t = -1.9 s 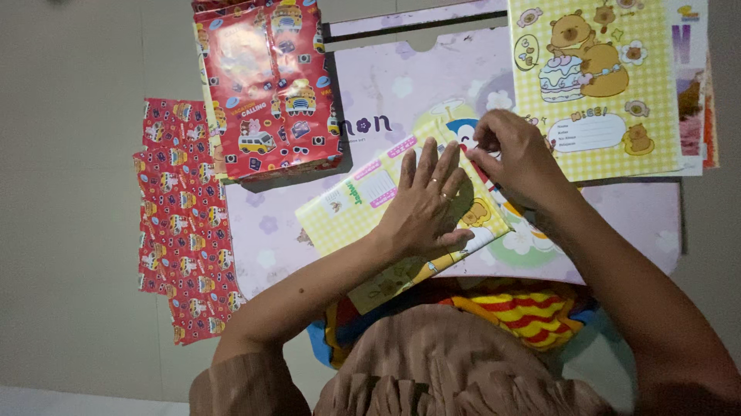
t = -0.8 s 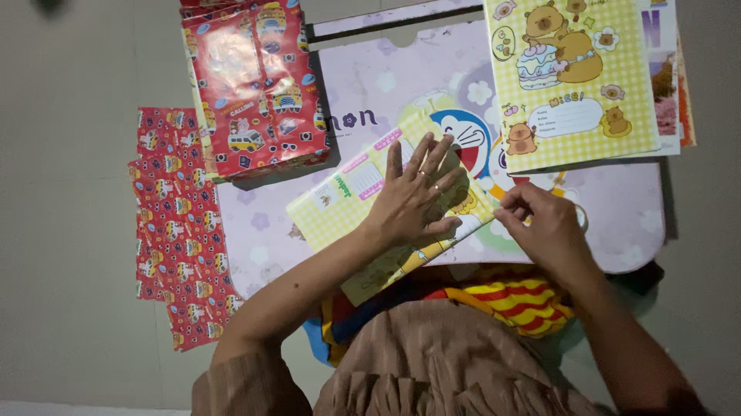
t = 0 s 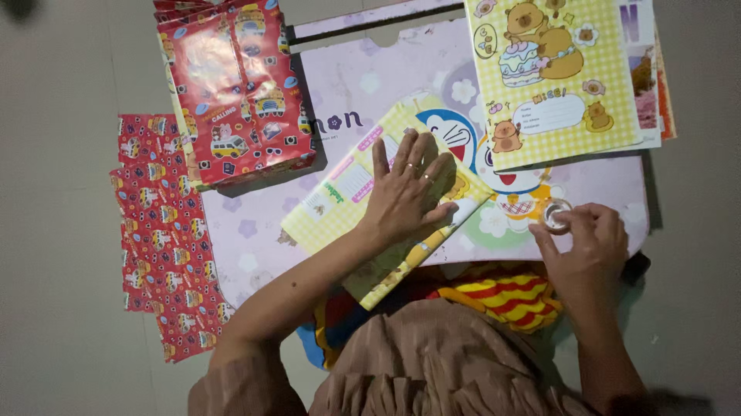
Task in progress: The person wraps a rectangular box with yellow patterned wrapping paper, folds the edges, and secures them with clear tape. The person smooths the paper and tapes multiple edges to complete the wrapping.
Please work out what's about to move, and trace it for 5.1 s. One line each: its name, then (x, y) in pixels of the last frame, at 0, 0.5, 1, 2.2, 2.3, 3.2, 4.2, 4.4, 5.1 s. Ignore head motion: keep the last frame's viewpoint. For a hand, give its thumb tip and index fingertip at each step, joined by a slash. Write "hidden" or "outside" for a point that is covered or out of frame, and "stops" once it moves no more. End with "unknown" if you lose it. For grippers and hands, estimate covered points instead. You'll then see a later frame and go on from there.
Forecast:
small roll of clear tape: (558, 216) (467, 160) (445, 150) (442, 151) (441, 151) (443, 150) (440, 151) (442, 154) (437, 142)
left hand: (455, 207)/(443, 155) (436, 188)/(439, 145) (435, 153)/(428, 146) (393, 130)/(397, 120) (413, 144)/(410, 132) (377, 110)/(369, 77) (428, 155)/(425, 138) (411, 137)/(411, 122) (397, 111)/(392, 109)
right hand: (539, 234)/(563, 223) (464, 182)/(474, 168) (445, 168)/(450, 158) (444, 168)/(450, 159) (443, 167)/(448, 158) (443, 169)/(450, 159) (441, 173)/(446, 159) (438, 166)/(450, 163) (424, 150)/(445, 152)

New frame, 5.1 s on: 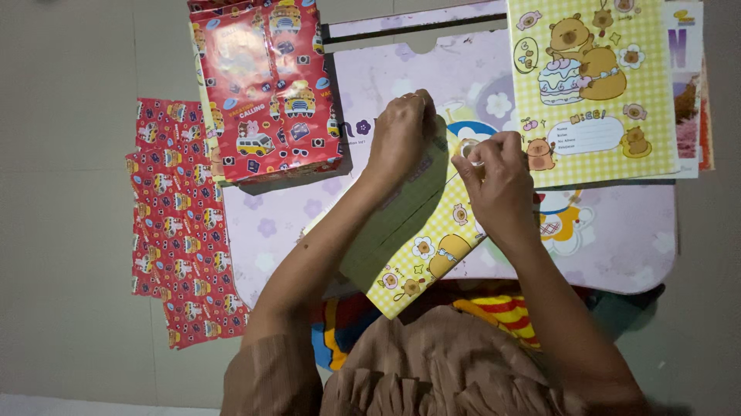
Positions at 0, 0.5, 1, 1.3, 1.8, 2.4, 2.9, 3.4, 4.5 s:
small roll of clear tape: (469, 151) (466, 151) (468, 150) (473, 152) (498, 165) (487, 164) (488, 164) (493, 167) (508, 187)
left hand: (429, 118)/(424, 115) (427, 118)/(422, 109) (422, 140)/(427, 117) (430, 157)/(439, 129) (428, 158)/(441, 127) (428, 161)/(445, 128) (428, 162)/(445, 126) (454, 190)/(463, 153) (465, 214)/(491, 170)
right hand: (454, 159)/(475, 163) (451, 157)/(473, 161) (453, 158)/(472, 159) (459, 157)/(476, 160) (478, 156)/(497, 172) (471, 159)/(490, 160) (476, 156)/(492, 158) (472, 164)/(492, 170) (496, 187)/(517, 191)

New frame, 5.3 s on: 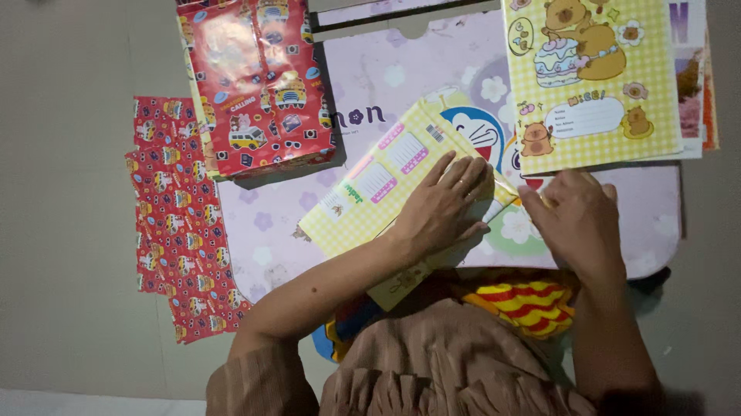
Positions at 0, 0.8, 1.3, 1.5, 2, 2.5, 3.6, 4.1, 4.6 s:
small roll of clear tape: (535, 198) (527, 202) (526, 212) (532, 211) (541, 194) hidden (554, 206) stops
left hand: (486, 227)/(484, 167) (491, 208)/(497, 165) (495, 208)/(503, 183) (500, 189)/(503, 183) (512, 188)/(509, 182) (512, 191)/(509, 185) (517, 177)/(521, 170) (507, 172)/(517, 155) (420, 265)/(445, 210)
right hand: (521, 194)/(542, 207) (505, 198)/(526, 188) (504, 213)/(515, 205) (506, 201)/(518, 195) (521, 190)/(528, 182) (524, 191)/(520, 190) (538, 188)/(539, 186) (516, 214)/(525, 180) (515, 215)/(556, 177)

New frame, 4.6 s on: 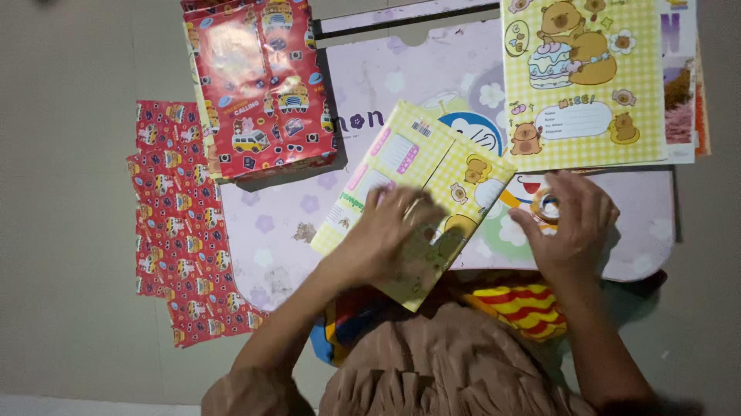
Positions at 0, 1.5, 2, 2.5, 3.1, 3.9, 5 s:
yellow checkered wrapping paper: (413, 205) (460, 159) (471, 113) (463, 105) (456, 110) (423, 170) (430, 182)
left hand: (418, 266)/(443, 211) (435, 130)/(448, 76) (403, 116)/(391, 65) (383, 109)/(375, 87) (376, 103)/(358, 94) (376, 87)/(347, 64) (385, 90)/(371, 78)
right hand: (512, 217)/(552, 179) (483, 150)/(516, 92) (522, 99)/(525, 90) (522, 121)/(579, 52) (544, 98)/(558, 80) (477, 100)/(486, 94) (430, 106)/(444, 96)

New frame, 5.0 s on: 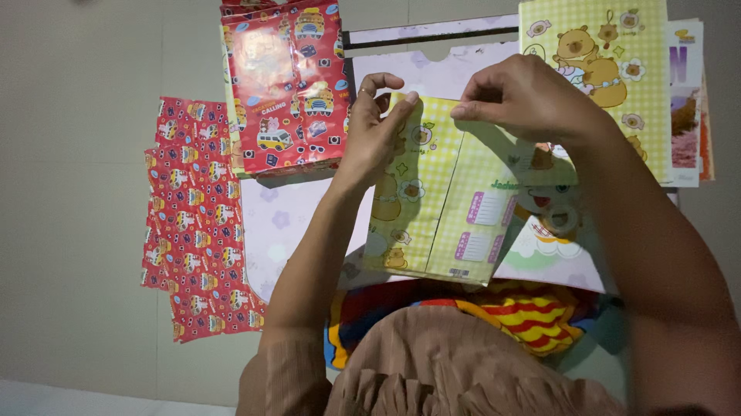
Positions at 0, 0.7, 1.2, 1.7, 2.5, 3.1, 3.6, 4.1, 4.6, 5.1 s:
yellow checkered wrapping paper: (448, 191) (448, 196) (448, 204) (443, 204) (441, 204) (439, 201) (438, 205) (439, 208) (448, 210) (450, 212)
left hand: (413, 99)/(398, 87) (441, 152)/(435, 115) (435, 165)/(433, 137) (431, 162)/(432, 133) (429, 161)/(426, 135) (426, 155)/(421, 136) (430, 155)/(424, 140) (434, 157)/(436, 138) (405, 144)/(404, 136) (406, 148)/(407, 134)
right hand: (455, 117)/(467, 109) (452, 113)/(463, 93) (465, 119)/(468, 102) (480, 122)/(482, 119) (493, 122)/(499, 133) (511, 101)/(506, 110) (501, 131)/(506, 112) (468, 159)/(467, 141) (466, 156)/(471, 151) (467, 158)/(470, 156)

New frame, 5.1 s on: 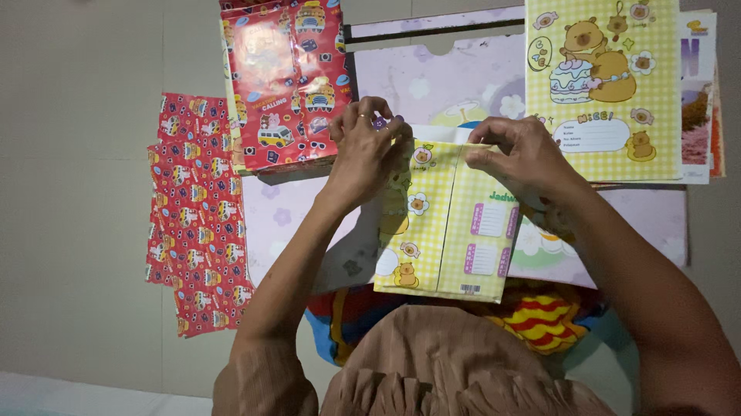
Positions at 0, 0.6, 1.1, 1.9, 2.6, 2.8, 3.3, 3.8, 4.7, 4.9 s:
yellow checkered wrapping paper: (449, 214) (454, 230) (452, 241) (451, 243) (451, 246) (451, 240) (451, 237) (454, 237) (452, 227) (453, 226)
left hand: (404, 149)/(405, 135) (415, 128)/(411, 126) (397, 171)/(402, 155) (399, 174)/(402, 160) (395, 182)/(407, 159) (413, 137)/(409, 138) (408, 176)/(420, 164) (409, 176)/(412, 155) (399, 166)/(399, 144) (398, 167)/(405, 153)
right hand: (465, 160)/(469, 157) (429, 170)/(433, 169) (427, 195)/(428, 182) (411, 196)/(416, 186) (401, 197)/(407, 192) (413, 181)/(417, 179) (415, 176)/(414, 169) (411, 169)/(415, 168) (403, 162)/(397, 155) (406, 150)/(403, 141)

